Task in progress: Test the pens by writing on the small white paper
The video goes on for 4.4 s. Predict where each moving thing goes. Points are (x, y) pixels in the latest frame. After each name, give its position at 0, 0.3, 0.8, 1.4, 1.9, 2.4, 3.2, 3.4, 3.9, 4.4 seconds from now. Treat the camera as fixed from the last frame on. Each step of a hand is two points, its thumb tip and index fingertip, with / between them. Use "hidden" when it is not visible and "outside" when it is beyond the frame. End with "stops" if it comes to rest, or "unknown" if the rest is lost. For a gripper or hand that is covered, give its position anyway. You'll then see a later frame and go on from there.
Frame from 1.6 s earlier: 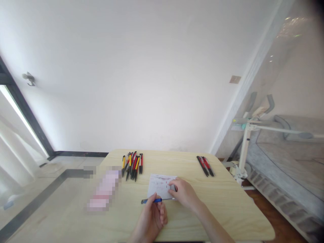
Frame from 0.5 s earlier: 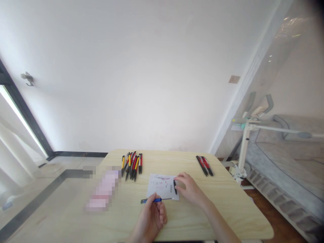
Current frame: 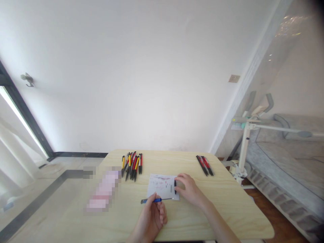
right hand: (176, 188)/(174, 180) (178, 191)/(176, 180) (178, 194)/(177, 181) (181, 190)/(178, 180) (173, 184)/(173, 187) (166, 196)/(166, 198) (165, 201)/(166, 201) (166, 201)/(166, 201) (170, 199)/(169, 200) (172, 195)/(169, 198)

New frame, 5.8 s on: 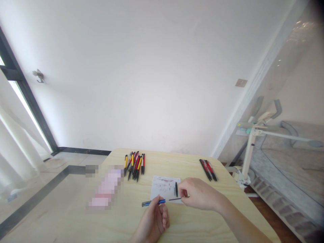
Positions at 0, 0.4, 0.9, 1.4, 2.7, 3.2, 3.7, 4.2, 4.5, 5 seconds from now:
thin pen ink refill: (179, 198) (180, 198) (181, 189) (179, 180) hidden hidden hidden (169, 192) stops
right hand: (188, 198)/(185, 201) (188, 199)/(185, 202) (188, 191)/(186, 195) (184, 184)/(183, 185) (173, 189)/(169, 188) (172, 191)/(168, 189) (172, 192)/(168, 191) (171, 189)/(169, 190) (171, 185)/(171, 189) (166, 204)/(164, 199)

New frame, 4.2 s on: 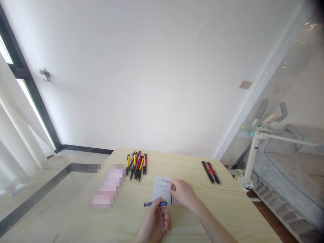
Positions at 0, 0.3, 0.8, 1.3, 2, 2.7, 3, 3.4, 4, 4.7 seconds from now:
blue pen barrel: (155, 204) (155, 204) (158, 203) (162, 201) (175, 193) (173, 195) (174, 195) (174, 195) (167, 197) (166, 197)
left hand: (162, 197)/(166, 206) (162, 197)/(165, 206) (165, 198)/(168, 210) (166, 199)/(168, 212) (168, 200)/(161, 192) (167, 198)/(162, 197) (168, 199)/(164, 198) (167, 199)/(165, 198) (162, 196)/(158, 195) (161, 195)/(155, 194)
right hand: (173, 190)/(172, 191) (173, 186)/(173, 191) (169, 206)/(167, 200) (171, 203)/(169, 201) (187, 194)/(185, 194) (186, 196)/(184, 195) (185, 197)/(183, 196) (185, 198)/(182, 196) (177, 203)/(175, 201) (181, 197)/(173, 196)

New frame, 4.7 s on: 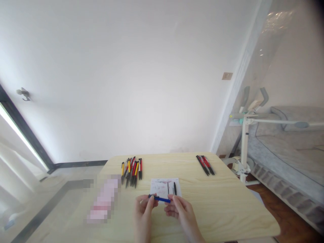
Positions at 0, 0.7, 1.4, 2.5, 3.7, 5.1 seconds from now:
blue pen barrel: (159, 198) (162, 198) (160, 198) (157, 199) (148, 204) (143, 207)
left hand: (154, 198)/(149, 198) (157, 198)/(153, 196) (155, 197)/(152, 196) (153, 197)/(148, 197) (141, 198)/(137, 197) (137, 198)/(135, 200)
right hand: (174, 196)/(168, 196) (174, 196)/(169, 197) (171, 202)/(167, 199) (167, 206)/(166, 203) (167, 204)/(165, 200) (159, 192)/(158, 190)

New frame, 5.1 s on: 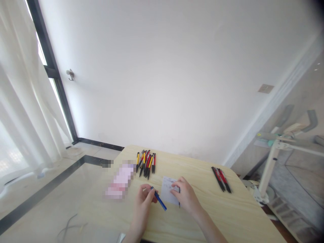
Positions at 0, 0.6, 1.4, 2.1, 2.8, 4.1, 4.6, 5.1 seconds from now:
blue pen barrel: (159, 199) (159, 200) (159, 200) (159, 200) (158, 202) (159, 201) (162, 201) (165, 202)
left hand: (155, 189)/(151, 189) (155, 190)/(152, 189) (155, 189)/(152, 189) (156, 189)/(153, 189) (156, 189)/(154, 187) (158, 189)/(156, 187) (161, 188)/(158, 186) (167, 191)/(162, 188)
right hand: (173, 190)/(172, 187) (173, 190)/(171, 188) (174, 188)/(172, 185) (174, 189)/(172, 189) (183, 186)/(182, 193) (187, 188)/(185, 191) (197, 195)/(195, 197) (199, 194)/(195, 196)

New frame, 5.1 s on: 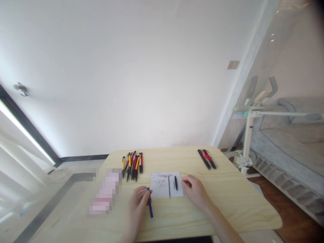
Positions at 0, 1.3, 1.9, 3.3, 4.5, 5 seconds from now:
blue pen barrel: (150, 202) (150, 204) (150, 203) (152, 202) (153, 183) (155, 182)
left hand: (150, 191)/(146, 189) (150, 193)/(147, 189) (150, 193)/(146, 187) (151, 193)/(150, 188) (157, 173)/(158, 170) (157, 175)/(160, 172)

